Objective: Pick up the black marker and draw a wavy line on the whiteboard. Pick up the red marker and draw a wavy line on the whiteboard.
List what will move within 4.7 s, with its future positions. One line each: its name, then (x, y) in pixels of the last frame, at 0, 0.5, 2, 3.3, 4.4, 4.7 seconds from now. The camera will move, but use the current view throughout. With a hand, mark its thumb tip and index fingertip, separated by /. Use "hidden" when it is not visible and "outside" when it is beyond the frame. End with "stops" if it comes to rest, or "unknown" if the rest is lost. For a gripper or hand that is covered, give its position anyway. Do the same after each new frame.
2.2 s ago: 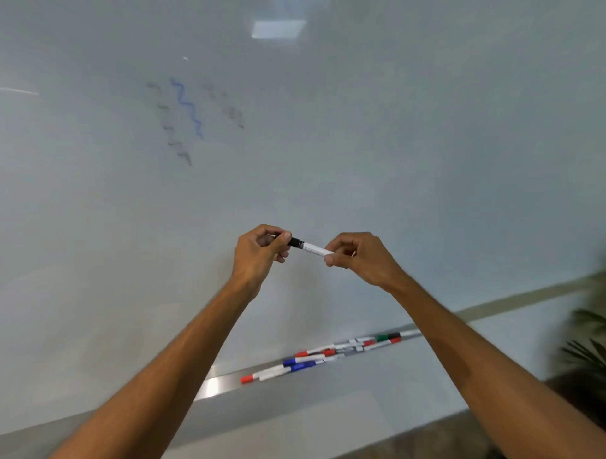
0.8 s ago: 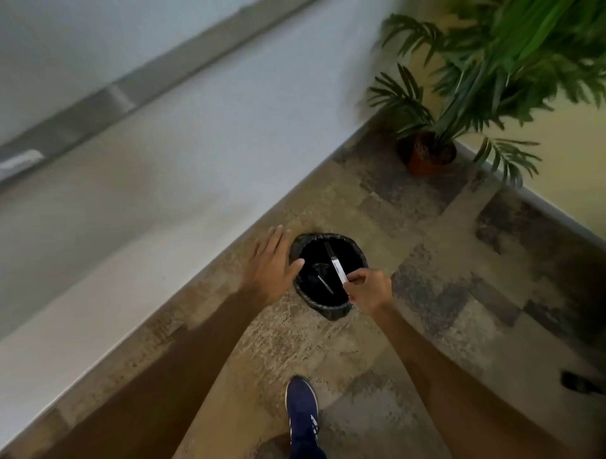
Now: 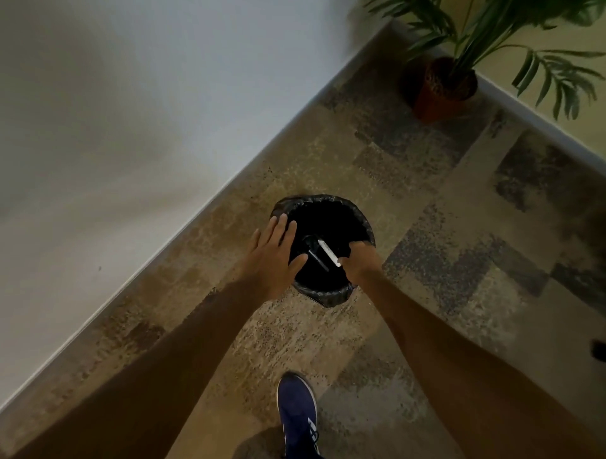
left hand: (304, 253)/(292, 219) (289, 242)/(270, 200) unknown
right hand: (342, 257)/(350, 248) (322, 225)/(325, 211) unknown

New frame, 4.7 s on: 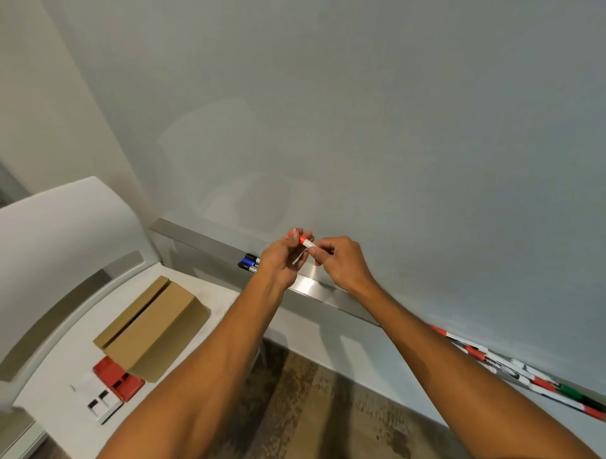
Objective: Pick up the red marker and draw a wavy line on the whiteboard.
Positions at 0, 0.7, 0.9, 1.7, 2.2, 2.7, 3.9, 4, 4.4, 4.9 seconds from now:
red marker with white barrel: (313, 247) (327, 213) (366, 168) hidden hidden hidden outside hidden hidden outside
red marker cap: (300, 238) hidden hidden outside outside outside outside outside outside outside
left hand: (299, 232)/(304, 232) (266, 177)/(269, 176) (281, 149)/(283, 146) outside outside outside outside outside outside outside
right hand: (312, 248)/(314, 260) (337, 215)/(328, 217) (374, 179)/(364, 169) outside unknown

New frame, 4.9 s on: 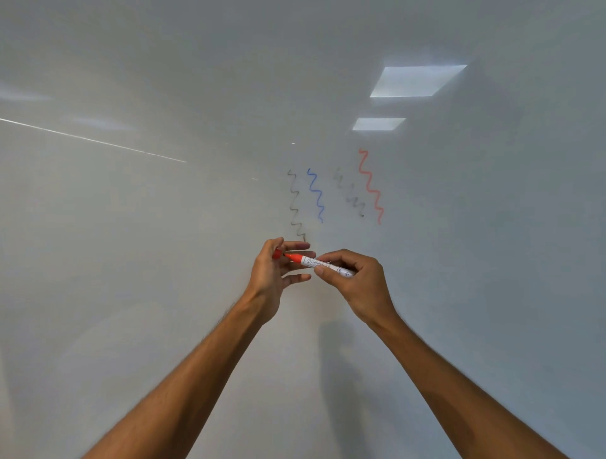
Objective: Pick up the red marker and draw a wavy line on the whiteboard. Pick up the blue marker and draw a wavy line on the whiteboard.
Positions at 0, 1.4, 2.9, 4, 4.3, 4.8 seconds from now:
red marker with white barrel: (318, 264) (322, 265) (220, 439) outside outside outside
red marker cap: (277, 254) (303, 259) (205, 437) outside stops
left hand: (280, 242)/(308, 251) (297, 251)/(297, 262) (188, 444)/(178, 426) outside outside outside/(216, 458)
right hand: (317, 269)/(318, 260) (330, 267)/(333, 273) (246, 447)/(244, 449) outside outside outside

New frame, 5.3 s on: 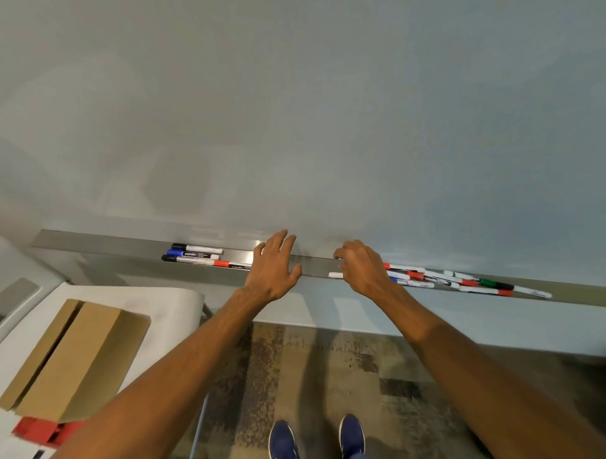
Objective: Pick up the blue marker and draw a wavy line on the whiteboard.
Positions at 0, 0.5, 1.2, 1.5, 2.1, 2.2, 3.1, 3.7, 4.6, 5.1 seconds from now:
blue marker with white barrel: (340, 275) (340, 275) (351, 276) (352, 262) (348, 241) (338, 241) (304, 196) (348, 173) outside hidden
blue marker cap: hidden hidden hidden hidden (314, 245) (309, 236) (279, 185) (267, 132) outside outside
left hand: (302, 261)/(293, 233) (335, 274)/(326, 248) (332, 274)/(323, 249) (332, 267)/(324, 243) (322, 247)/(321, 242) (316, 240)/(315, 237) (274, 183)/(284, 180) (266, 126)/(274, 128) outside unknown
right hand: (344, 267)/(337, 256) (364, 279)/(363, 278) (353, 282)/(350, 270) (351, 268)/(351, 262) (350, 248)/(354, 243) (348, 248)/(351, 245) (300, 197)/(304, 213) (347, 177)/(344, 172) outside unknown

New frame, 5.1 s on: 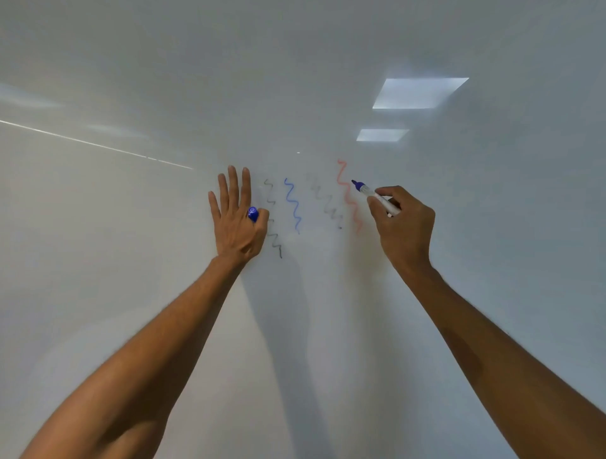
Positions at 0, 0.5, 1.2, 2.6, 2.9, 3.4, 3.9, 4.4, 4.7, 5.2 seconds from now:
blue marker with white barrel: (377, 198) (375, 165) (384, 182) (394, 248) (396, 244) (333, 261) (319, 275) (326, 291) (334, 293) (354, 286)
blue marker cap: (253, 214) (249, 221) (248, 221) (245, 217) (246, 220) (253, 251) (274, 269) (285, 282) (296, 281) (323, 282)
left hand: (260, 212)/(242, 172) (257, 221)/(239, 178) (255, 221)/(239, 178) (252, 216)/(237, 176) (257, 208)/(240, 178) (260, 232)/(287, 224) (274, 245)/(301, 238) (302, 266)/(308, 283) (296, 258)/(302, 280) (317, 268)/(317, 285)
right hand: (373, 196)/(377, 193) (370, 163)/(372, 156) (379, 183)/(380, 181) (391, 251)/(391, 244) (390, 245)/(391, 238) (342, 264)/(337, 258) (321, 274)/(318, 268) (331, 295)/(327, 283) (339, 297)/(336, 286) (365, 290)/(359, 281)

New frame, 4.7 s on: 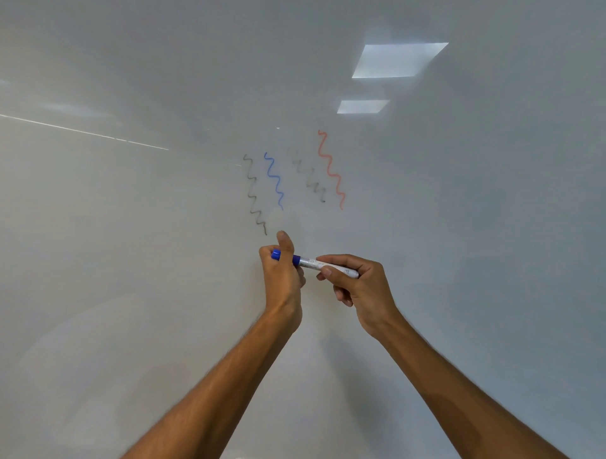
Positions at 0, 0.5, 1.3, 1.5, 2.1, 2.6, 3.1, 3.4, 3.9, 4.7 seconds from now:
blue marker with white barrel: (320, 265) (339, 258) (356, 263) (368, 265) (414, 313) (557, 420) outside outside outside outside
blue marker cap: (282, 256) (307, 256) (329, 265) (341, 267) (387, 298) (533, 387) outside outside outside outside
left hand: (280, 233)/(288, 255) (302, 242)/(303, 259) (334, 252)/(333, 265) (348, 261)/(350, 266) (403, 294)/(394, 291) (504, 413)/(488, 384) outside outside outside outside
right hand: (325, 269)/(321, 258) (350, 260)/(344, 252) (374, 259)/(366, 262) (385, 263)/(383, 265) (436, 333)/(436, 327) outside outside outside outside outside

